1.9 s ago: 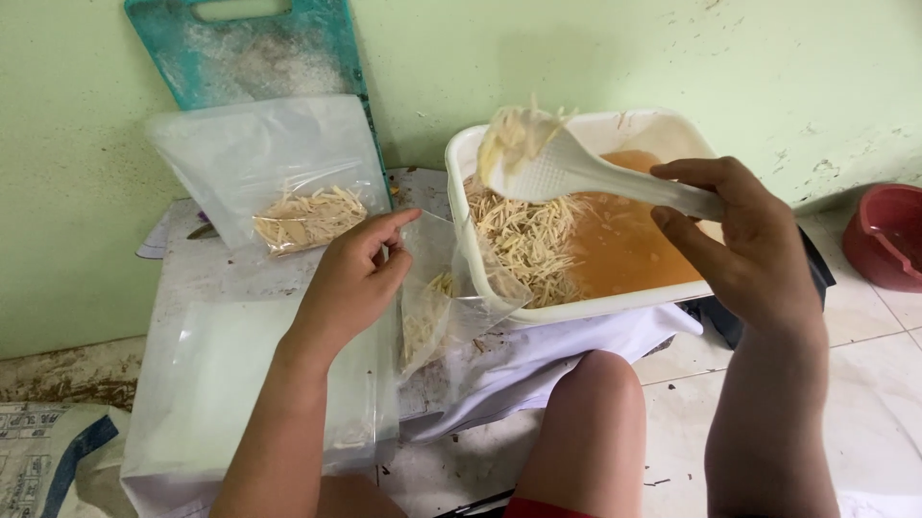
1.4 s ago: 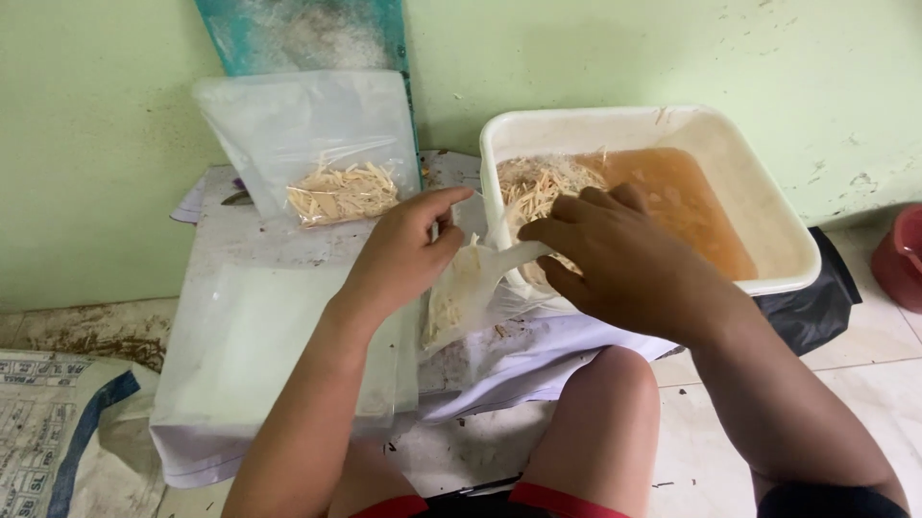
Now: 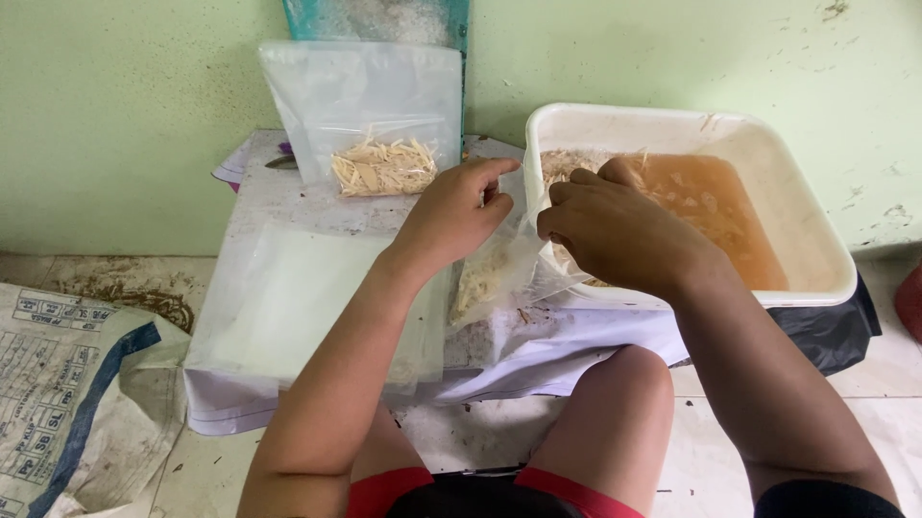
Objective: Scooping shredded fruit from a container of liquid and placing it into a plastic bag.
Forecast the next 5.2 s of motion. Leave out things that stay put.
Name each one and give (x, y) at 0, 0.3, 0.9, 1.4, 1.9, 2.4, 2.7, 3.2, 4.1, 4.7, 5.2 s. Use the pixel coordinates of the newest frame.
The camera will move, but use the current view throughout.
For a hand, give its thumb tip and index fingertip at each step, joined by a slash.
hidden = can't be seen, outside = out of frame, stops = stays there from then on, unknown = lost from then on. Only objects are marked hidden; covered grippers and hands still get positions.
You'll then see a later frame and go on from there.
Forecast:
white plastic rice paddle: (521, 253) (514, 250) (516, 248) (518, 248) (517, 266) (518, 265) (517, 257) (612, 185) (754, 257) (778, 274) (728, 213)
clear plastic bag of shredded fruit: (497, 270) (495, 271) (497, 273) (497, 274) (495, 278) (494, 278) (497, 276) (504, 256) (511, 255) (516, 254) (523, 257)
left hand: (498, 198)/(515, 161) (500, 200)/(514, 166) (500, 202)/(515, 166) (501, 201)/(516, 169) (505, 201)/(517, 168) (505, 202)/(519, 169) (505, 202)/(521, 168) (485, 192)/(498, 165) (480, 197)/(496, 173) (485, 201)/(503, 175) (482, 201)/(504, 174)
right hand: (557, 238)/(569, 244) (543, 238)/(553, 243) (560, 227)/(559, 236) (558, 227)/(559, 238) (551, 248)/(548, 260) (543, 244)/(549, 258) (550, 235)/(554, 245) (712, 187)/(681, 183) (814, 247)/(806, 253) (815, 258)/(810, 264) (744, 218)/(739, 214)

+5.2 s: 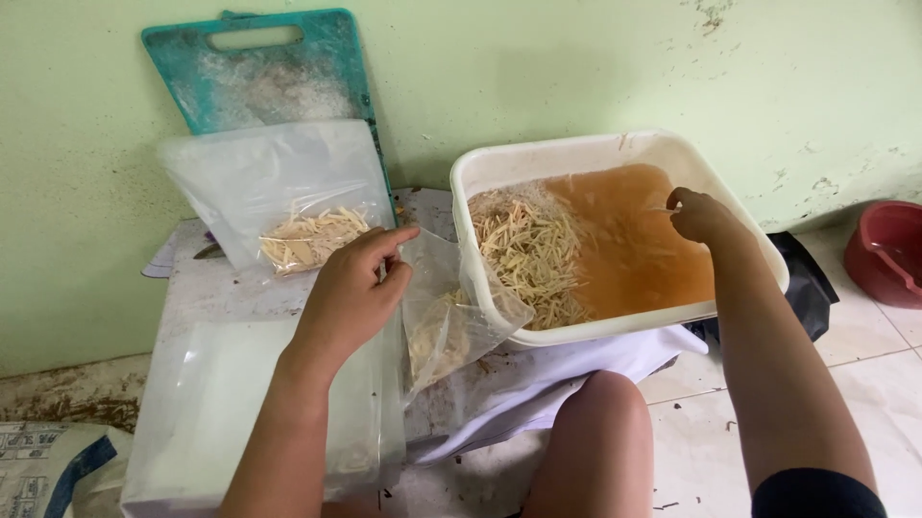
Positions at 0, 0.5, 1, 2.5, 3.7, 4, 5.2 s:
white plastic rice paddle: (663, 211) (653, 182) (647, 166) (601, 233) (583, 235) (598, 232) (462, 316)
clear plastic bag of shredded fruit: (451, 317) (450, 315) (449, 318) (444, 318) (439, 323) (434, 327) (423, 341)
right hand: (677, 215)/(673, 211) (687, 192)/(684, 189) (674, 185)/(671, 182) (637, 274)/(631, 261) (617, 274)/(623, 251) (626, 274)/(642, 252) (506, 306)/(495, 296)

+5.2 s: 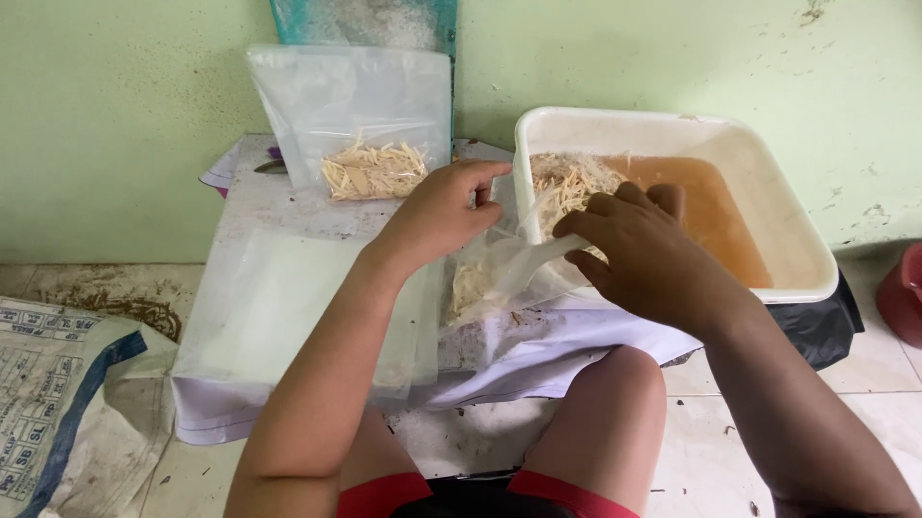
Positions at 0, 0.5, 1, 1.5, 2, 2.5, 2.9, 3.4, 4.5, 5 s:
white plastic rice paddle: (530, 259) (527, 253) (531, 236) (788, 118) (726, 145) (678, 161) (630, 188) (706, 161) (777, 270) (763, 267)
clear plastic bag of shredded fruit: (487, 276) (487, 276) (491, 272) (497, 269) (510, 266) (509, 264) (507, 265) (509, 270) (523, 262) (526, 261)
left hand: (489, 215)/(511, 172) (493, 212)/(512, 169) (495, 208)/(514, 167) (498, 217)/(517, 180) (500, 216)/(513, 187) stops
right hand: (577, 255)/(566, 245) (566, 251)/(557, 238) (576, 235)/(563, 218) (874, 155)/(881, 129) (735, 173)/(737, 165) (676, 192)/(682, 180) (647, 210)/(645, 197) (719, 189)/(715, 176) (823, 245)/(825, 253) (799, 247)/(788, 262)

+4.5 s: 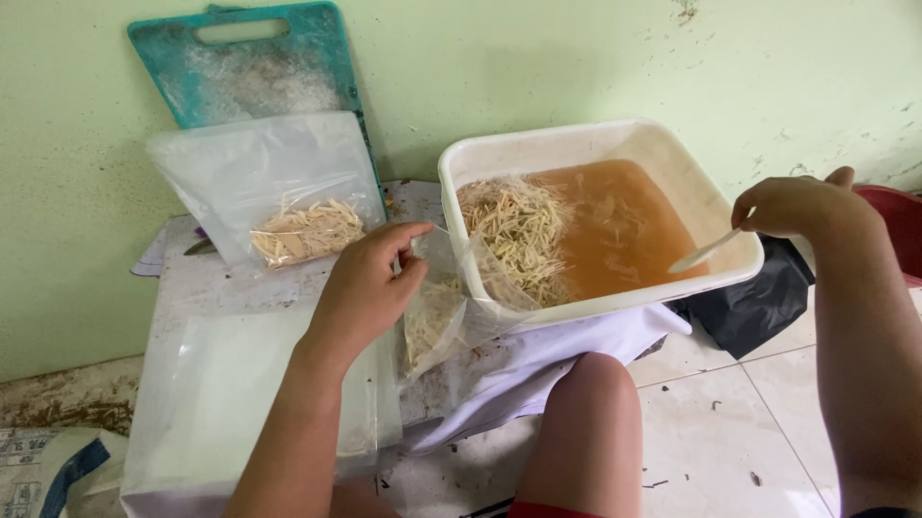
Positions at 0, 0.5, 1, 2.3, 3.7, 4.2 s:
white plastic rice paddle: (709, 249) (698, 247) (640, 187) (615, 209) (602, 220) (604, 219)
right hand: (742, 219)/(747, 225) (724, 223)/(719, 238) (661, 197)/(657, 193) (634, 234)/(627, 222) (624, 243)/(620, 234) (625, 236)/(622, 230)

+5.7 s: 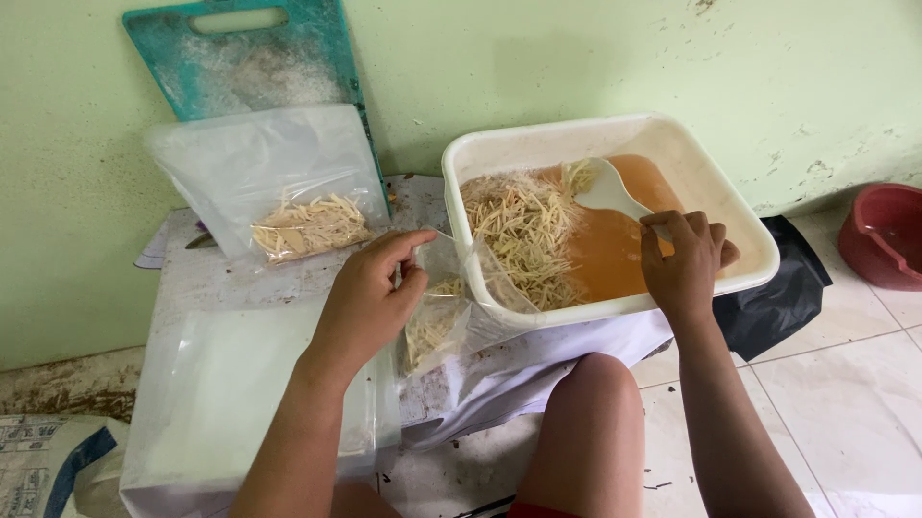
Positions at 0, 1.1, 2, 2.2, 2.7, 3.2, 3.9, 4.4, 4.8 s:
white plastic rice paddle: (627, 204) (384, 331) (381, 347) (351, 349) (565, 198) (481, 312) (459, 337) stops
clear plastic bag of shredded fruit: (452, 302) (435, 305) (420, 318) (420, 315) (431, 306) (428, 308) (437, 289) (372, 271) (354, 289)
left hand: (414, 267)/(434, 233) (397, 275)/(412, 218) (403, 273)/(424, 215) (405, 275)/(422, 218) (405, 274)/(421, 219) (393, 264)/(409, 212) (430, 334)/(429, 336) (305, 283)/(314, 294) (250, 296)/(256, 305)
right hand: (649, 233)/(645, 223) (522, 293)/(512, 282) (461, 281)/(479, 289) (487, 262)/(492, 258) (660, 218)/(647, 190) (549, 315)/(540, 264) (489, 259)/(476, 247) (472, 273)/(484, 237) (420, 297)/(414, 296)

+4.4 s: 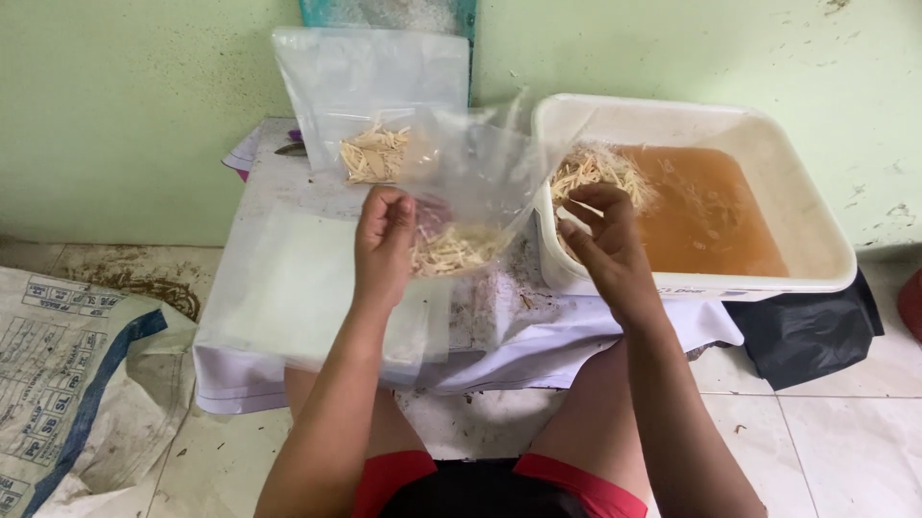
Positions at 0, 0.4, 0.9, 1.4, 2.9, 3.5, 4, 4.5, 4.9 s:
clear plastic bag of shredded fruit: (468, 201) (439, 220) (454, 233) (492, 250) (468, 286) (477, 293) (476, 282) stops
left hand: (406, 198)/(411, 210) (346, 204)/(349, 214) (428, 274)/(404, 242) (433, 309)/(433, 277) (472, 318)/(452, 336) (444, 306)/(449, 314) (446, 353)/(439, 331) (427, 325)/(428, 310) (430, 355)/(421, 304)
right hand: (563, 224)/(582, 192) (498, 242)/(490, 241) (480, 275)/(484, 244) (499, 328)/(500, 309) (506, 356)/(497, 317) (528, 319)/(521, 301) (506, 354)/(513, 321) (522, 326)/(535, 351) (504, 381)/(507, 324)

